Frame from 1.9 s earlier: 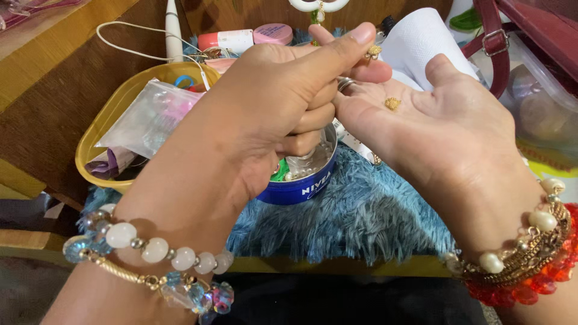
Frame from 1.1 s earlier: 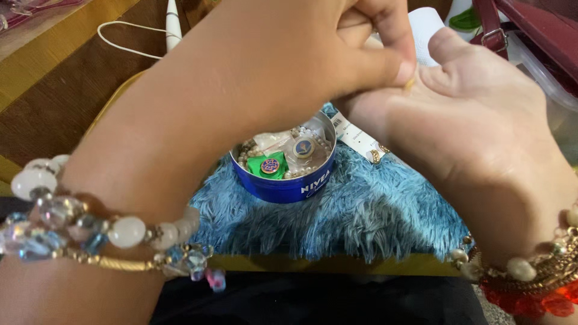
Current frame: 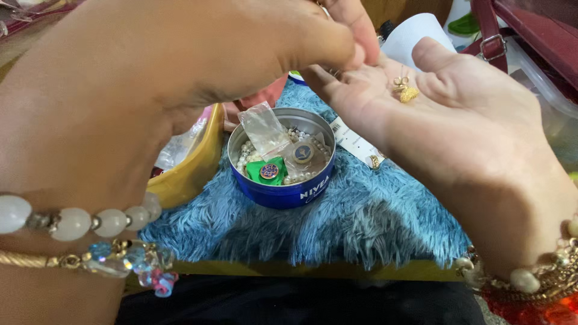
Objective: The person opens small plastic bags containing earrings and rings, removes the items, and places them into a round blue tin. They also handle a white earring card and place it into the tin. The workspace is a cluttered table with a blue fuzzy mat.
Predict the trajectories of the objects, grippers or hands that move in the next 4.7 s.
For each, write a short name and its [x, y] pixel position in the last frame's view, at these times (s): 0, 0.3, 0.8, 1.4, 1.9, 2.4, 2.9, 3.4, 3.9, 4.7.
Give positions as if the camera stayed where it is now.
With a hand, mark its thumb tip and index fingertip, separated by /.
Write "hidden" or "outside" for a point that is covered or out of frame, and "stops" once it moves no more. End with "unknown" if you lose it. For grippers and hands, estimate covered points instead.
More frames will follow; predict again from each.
gold stud earring: [401, 84] [394, 75] [400, 78] [378, 65] [382, 40] [386, 11] [385, 59] [351, 89] [358, 103] [362, 130]
gold stud earring: [408, 94] [403, 89] [398, 92] [402, 92] [409, 89] [412, 89] [409, 87] [394, 98] [384, 130] [373, 132]
left hand: [315, 88]/[347, 66] [374, 68]/[390, 54] [380, 74]/[380, 60] [364, 62]/[359, 53] [359, 15]/[345, 67] [363, 30]/[373, 45] [361, 73]/[385, 74] [328, 82]/[338, 81] [339, 93]/[344, 99] [380, 114]/[376, 100]
right hand: [417, 25]/[325, 31] [402, 15]/[345, 17] [348, 106]/[341, 43] [415, 27]/[313, 22] outside/[319, 31] [429, 13]/outside [387, 71]/[340, 42] [438, 13]/[314, 31] [418, 20]/[297, 35] [394, 53]/[337, 63]

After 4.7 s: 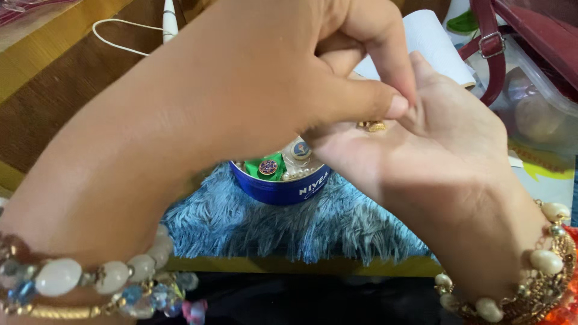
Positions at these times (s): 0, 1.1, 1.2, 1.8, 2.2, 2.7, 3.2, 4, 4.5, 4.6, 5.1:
gold stud earring: [367, 125] [357, 132] [358, 128] [361, 113] [357, 125] [359, 123] [354, 123] [352, 121] [345, 128] [346, 129] [351, 128]
gold stud earring: [377, 127] hidden hidden [366, 110] [362, 122] [365, 121] [359, 120] [356, 120] [350, 126] [350, 127] [357, 128]
small clear zip bag: hidden hidden hidden [263, 125] [278, 148] [286, 153] [277, 152] [289, 73] [292, 77] [294, 78] [305, 79]
left hand: [390, 107]/[386, 94] [353, 117]/[349, 121] [357, 129]/[352, 122] [240, 102]/[240, 84] [249, 102]/[237, 104] [271, 146]/[274, 69] [268, 128]/[263, 126] [258, 51]/[251, 78] [264, 62]/[270, 77] [271, 64]/[272, 79] [322, 91]/[306, 85]
right hand: [402, 47]/[344, 55] [406, 53]/[297, 69] [407, 56]/[300, 68] [415, 62]/[312, 45] [411, 71]/[316, 56] [412, 71]/[322, 54] [407, 70]/[317, 54] [357, 59]/[328, 54] [333, 73]/[313, 77] [333, 72]/[309, 67] [337, 70]/[322, 71]

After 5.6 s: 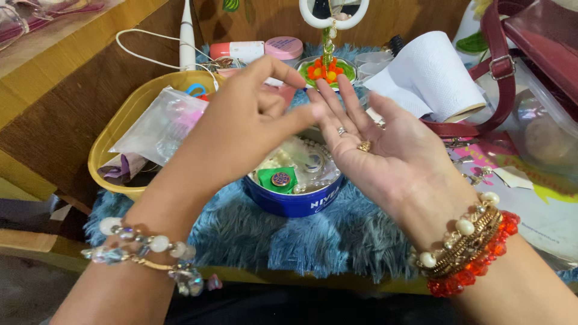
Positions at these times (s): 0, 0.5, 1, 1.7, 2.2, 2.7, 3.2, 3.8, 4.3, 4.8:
small clear zip bag: [296, 158] [292, 167] [289, 175] [294, 134] [297, 138] [306, 134] [315, 130] [313, 130] [299, 129] [297, 133]
left hand: [323, 111]/[303, 89] [358, 145]/[350, 139] [262, 125]/[253, 124] [290, 111]/[292, 116] [299, 111]/[288, 107] [290, 117]/[281, 115] [300, 113]/[290, 109] [304, 107]/[295, 119] [299, 119]/[283, 114] [282, 128]/[252, 138]
right hand: [377, 95]/[339, 83] [386, 92]/[330, 80] [293, 158]/[292, 157] [308, 127]/[307, 132] [307, 128]/[320, 134] [308, 114]/[317, 125] [319, 104]/[322, 120] [322, 102]/[319, 115] [316, 112]/[328, 122] [309, 118]/[317, 122]

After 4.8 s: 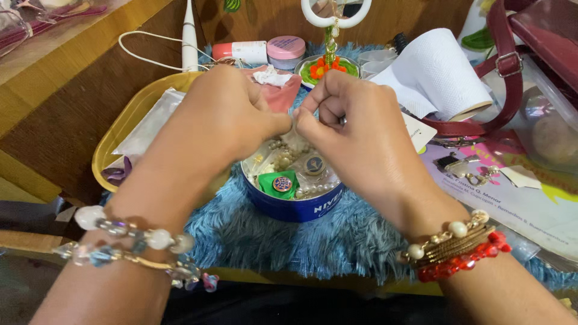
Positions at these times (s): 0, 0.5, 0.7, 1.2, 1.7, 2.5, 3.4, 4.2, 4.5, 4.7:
small clear zip bag: [294, 134] [285, 123] [295, 123] [298, 140] [302, 148] [309, 159] [291, 131] [296, 133] stops
left hand: [280, 128]/[251, 139] [268, 101]/[267, 121] [280, 91]/[278, 112] [284, 131]/[280, 126] [377, 112]/[366, 101] [292, 117]/[285, 112] [291, 97]/[288, 106] [287, 104]/[284, 109] [290, 96]/[285, 111] [286, 103]/[278, 114]
right hand: [306, 118]/[315, 121] [295, 138]/[311, 127] [303, 118]/[312, 126] [345, 71]/[330, 90] [424, 41]/[340, 48] [322, 151]/[321, 136] [302, 110]/[302, 101] [305, 129]/[313, 108] [306, 129]/[307, 115] [306, 128]/[302, 117]

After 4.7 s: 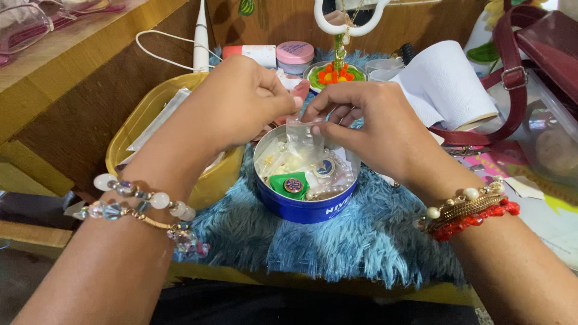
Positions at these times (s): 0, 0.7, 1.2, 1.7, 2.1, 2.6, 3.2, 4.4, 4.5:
small clear zip bag: [304, 139] [298, 145] [294, 147] [293, 146] [297, 148] [293, 147] [287, 145] [302, 150] [305, 153]
left hand: [298, 105]/[289, 116] [286, 106]/[288, 113] [288, 122]/[278, 126] [286, 128]/[278, 135] [282, 130]/[263, 146] [283, 126]/[269, 137] [287, 121]/[260, 138] [282, 143]/[276, 138] [288, 144]/[277, 141]
right hand: [317, 131]/[312, 120] [316, 130]/[310, 124] [308, 130]/[306, 126] [309, 129]/[304, 123] [306, 125]/[302, 122] [308, 125]/[300, 117] [309, 124]/[303, 114] [305, 126]/[303, 125] [305, 129]/[302, 128]

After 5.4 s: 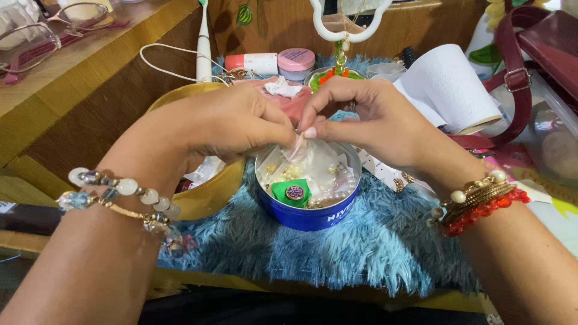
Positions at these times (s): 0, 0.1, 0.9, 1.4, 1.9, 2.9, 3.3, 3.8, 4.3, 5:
small clear zip bag: [314, 159] [315, 160] [325, 137] [321, 130] [314, 128] [303, 130] [306, 128] [312, 122] [311, 122] [306, 129]
left hand: [290, 146]/[280, 159] [292, 152]/[278, 161] [296, 138]/[288, 144] [293, 124]/[290, 131] [306, 113]/[295, 123] [296, 116]/[290, 124] [300, 107]/[282, 120] [303, 113]/[289, 99] [303, 114]/[300, 118] [295, 113]/[301, 136]
right hand: [310, 136]/[305, 132] [310, 137]/[305, 135] [327, 113]/[324, 89] [328, 118]/[319, 96] [324, 116]/[323, 118] [322, 113]/[323, 121] [325, 108]/[323, 118] [328, 107]/[334, 93] [326, 118]/[319, 106] [322, 127]/[308, 103]

